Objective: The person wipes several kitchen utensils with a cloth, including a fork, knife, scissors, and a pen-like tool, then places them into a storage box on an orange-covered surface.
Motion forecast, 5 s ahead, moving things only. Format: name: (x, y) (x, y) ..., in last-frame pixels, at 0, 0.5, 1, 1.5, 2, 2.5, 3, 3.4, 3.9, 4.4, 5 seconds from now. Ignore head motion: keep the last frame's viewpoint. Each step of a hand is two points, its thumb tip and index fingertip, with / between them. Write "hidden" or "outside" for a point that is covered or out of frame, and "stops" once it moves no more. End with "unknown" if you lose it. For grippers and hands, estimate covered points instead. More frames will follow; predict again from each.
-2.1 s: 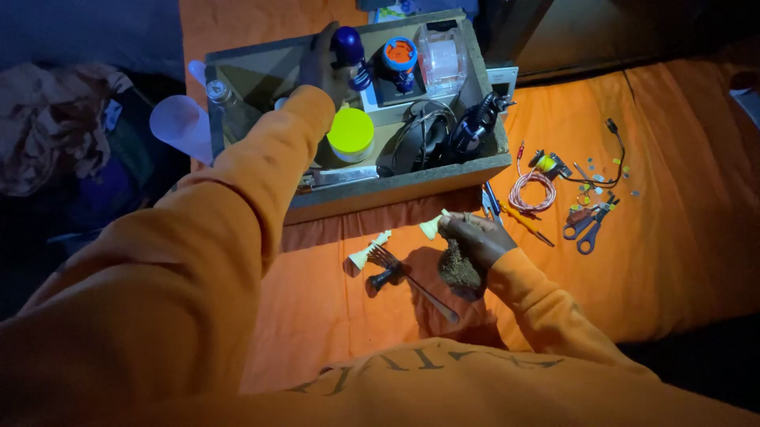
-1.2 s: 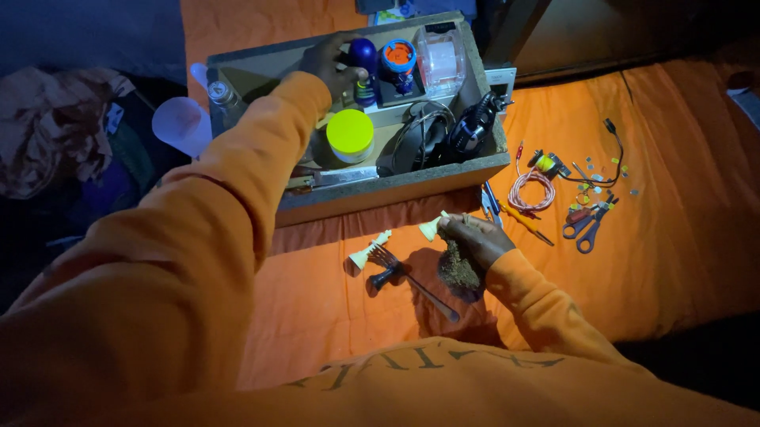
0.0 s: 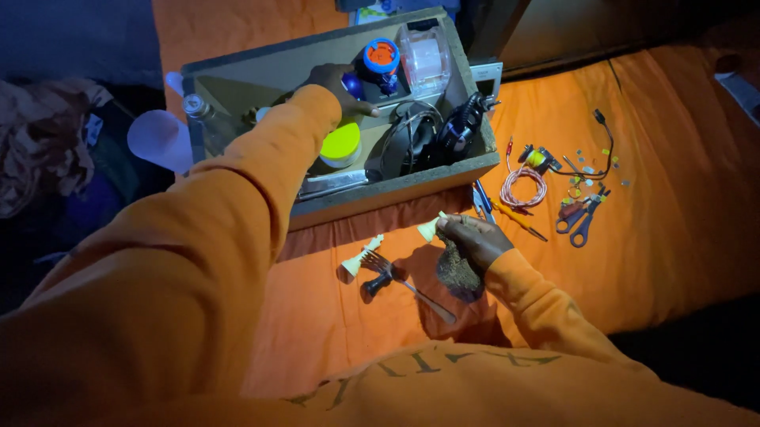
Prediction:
dark blue roll-on bottle: (353, 85) (352, 86) (333, 51) (333, 51) (344, 50) (338, 31) stops
small white chess piece: (430, 228) (431, 223) (434, 223) (434, 227) (436, 225) (437, 224) (427, 206) (412, 166) (327, 87) stops
brown fuzzy cloth: (457, 272) (458, 267) (460, 265) (461, 268) (462, 268) (464, 266) (456, 247) (453, 211) (460, 241) (469, 249) (477, 251)
left hand: (374, 115)/(351, 70) (374, 109)/(352, 81) (353, 51)/(325, 27) (327, 53)/(332, 16) (336, 51)/(350, 13) (330, 55)/(337, 0) (418, 174)/(420, 160) (403, 168)/(417, 139) (328, 78)/(323, 71) (323, 88)/(328, 85) (323, 87)/(321, 75)
right hand: (448, 223)/(440, 223) (449, 219)/(442, 220) (451, 216)/(442, 217) (452, 219)/(444, 223) (453, 217)/(444, 220) (455, 218)/(446, 219) (435, 196)/(435, 194) (424, 156)/(429, 172) (426, 201)/(432, 201) (441, 206)/(445, 212) (462, 200)/(461, 204)

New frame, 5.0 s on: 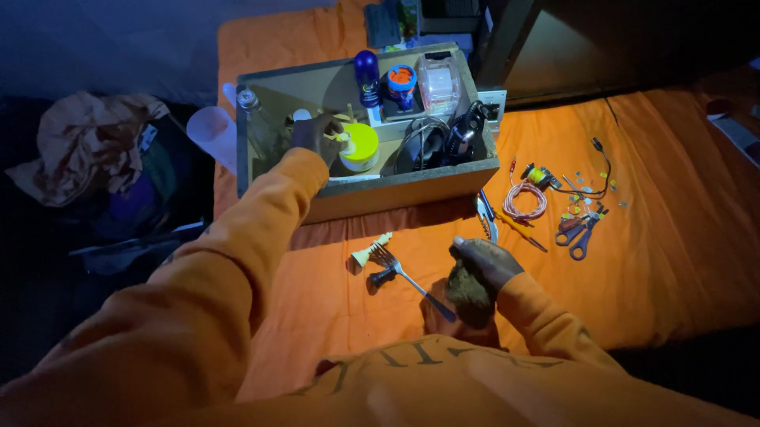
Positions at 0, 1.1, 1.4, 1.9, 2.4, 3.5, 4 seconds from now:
small white chess piece: (347, 142) (330, 198) stops
black chess piece: (381, 278) (381, 278) (381, 278) (373, 280) (472, 294) (451, 270) (441, 262)
brown fuzzy cloth: (469, 292) (455, 311) (465, 337) (512, 370) (505, 296) (477, 280) (491, 305)
left hand: (341, 142)/(341, 132) (457, 285)/(452, 289) (455, 296)/(444, 297) (374, 279)/(370, 270) (470, 265)/(469, 261) (445, 254)/(438, 255) (436, 234)/(438, 228)
right hand: (456, 243)/(456, 248) (462, 293)/(478, 291) (461, 315)/(463, 306) (516, 329)/(538, 357) (494, 301)/(498, 281) (466, 294)/(461, 276) (497, 268)/(478, 272)

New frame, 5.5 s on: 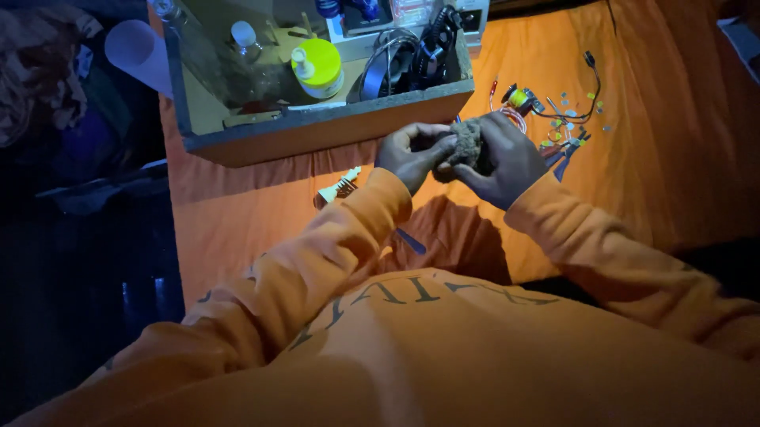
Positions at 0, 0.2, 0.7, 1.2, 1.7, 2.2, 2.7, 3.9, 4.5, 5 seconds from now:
black chess piece: (437, 142) (439, 144) (443, 150) (438, 134) (439, 107) (461, 114) (451, 143) hidden (336, 39) (331, 61)
brown fuzzy cloth: (465, 146) (464, 147) (480, 176) (501, 159) (453, 141) (479, 139) (471, 175) (443, 134) (450, 174) (449, 189)
left hand: (454, 138)/(445, 129) (457, 145)/(448, 136) (450, 157)/(453, 138) (434, 140)/(421, 138) (432, 109)/(428, 121) (458, 119)/(449, 93) (448, 123)/(446, 116) (409, 113)/(406, 134) (339, 38)/(324, 27) (331, 63)/(330, 37)
right hand: (447, 167)/(466, 132) (451, 150)/(471, 147) (454, 168)/(460, 166) (508, 130)/(498, 126) (451, 147)/(444, 137) (493, 121)/(478, 106) (471, 143)/(467, 132) (423, 143)/(421, 109) (449, 181)/(445, 169) (450, 200)/(444, 185)

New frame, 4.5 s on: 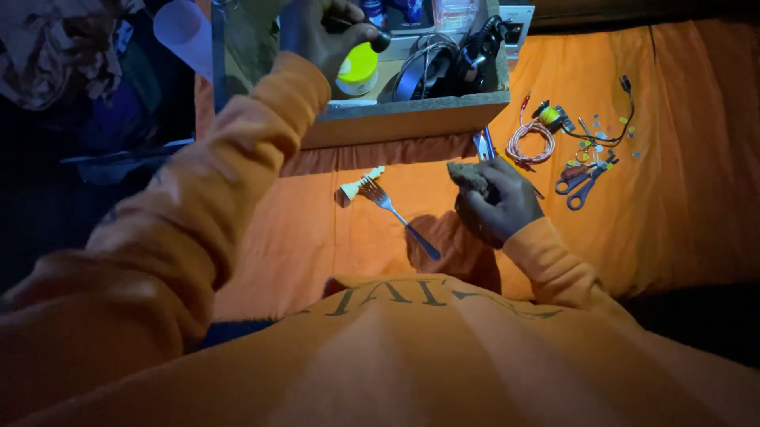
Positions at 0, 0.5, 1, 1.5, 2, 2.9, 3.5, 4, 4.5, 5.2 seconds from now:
black chess piece: (368, 36) (359, 54) (355, 57) (358, 70) stops
tall white chess king: (361, 183) (361, 183) (361, 183) (361, 183) (361, 183) (361, 183) (378, 181) (478, 191) (484, 153) (484, 142)
brown fuzzy cloth: (470, 184) (467, 198) (469, 202) (482, 225) (457, 225) (471, 252) (503, 247) (507, 177) (491, 182) (498, 187)
left hand: (370, 33)/(356, 21) (358, 57)/(360, 30) (353, 67)/(358, 42) (358, 72)/(354, 43) (451, 193)/(448, 170) (363, 197)/(346, 188) (364, 182)/(368, 179) (465, 174)/(472, 175) (453, 160)/(464, 165) (455, 157)/(467, 146)
right hand: (469, 191)/(466, 178) (467, 209)/(462, 193) (469, 209)/(466, 192) (500, 199)/(482, 194) (459, 186)/(467, 176) (455, 221)/(465, 202) (513, 213)/(507, 225) (502, 188)/(504, 162) (481, 203)/(474, 171) (488, 200)/(485, 166)

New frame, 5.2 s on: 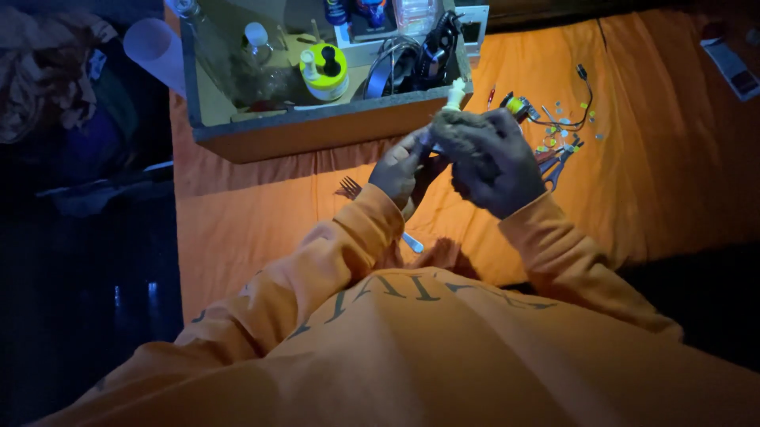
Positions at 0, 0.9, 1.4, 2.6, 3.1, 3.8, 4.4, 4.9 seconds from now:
tall white chess king: (449, 109) (452, 118) (452, 126) (462, 156) (451, 150) (440, 157) (433, 141) (422, 132)
brown fuzzy cloth: (464, 147) (477, 163) (479, 121) (484, 144) (480, 146) (515, 151) (469, 192) (458, 147)
left hand: (428, 132)/(438, 123) (449, 144)/(431, 133) (439, 130)/(443, 130) (460, 167)/(470, 150) (449, 151)/(446, 143) (439, 164)/(434, 174) (438, 137)/(435, 125) (434, 129)/(433, 133)
right hand: (457, 160)/(451, 129) (472, 149)/(474, 129) (479, 137)/(470, 115) (479, 131)/(482, 128) (472, 135)/(479, 139) (530, 109)/(519, 111) (460, 155)/(458, 145) (449, 163)/(451, 134)

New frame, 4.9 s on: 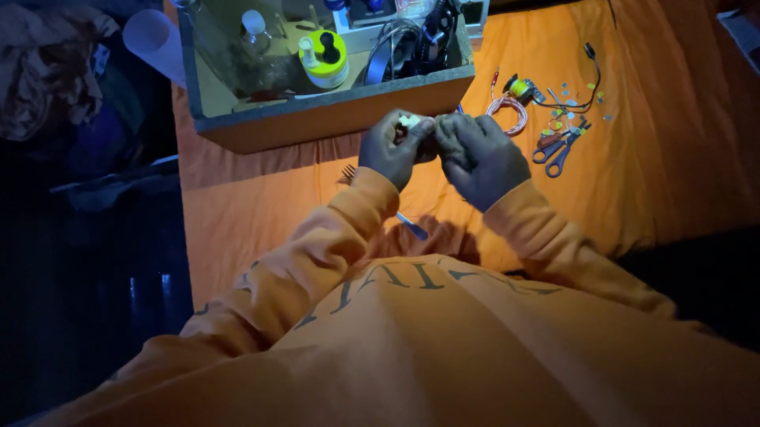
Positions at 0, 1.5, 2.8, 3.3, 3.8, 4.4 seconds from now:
tall white chess king: (416, 125) (362, 92) hidden hidden hidden (330, 24)
brown fuzzy cloth: (452, 140) (460, 200) (470, 223) stops
left hand: (429, 122)/(428, 125) (331, 80)/(329, 73) unknown
right hand: (444, 156)/(445, 127) (454, 174)/(453, 167) (456, 207)/(466, 206) (453, 210)/(465, 208) (458, 209)/(464, 206) (451, 204)/(471, 201)

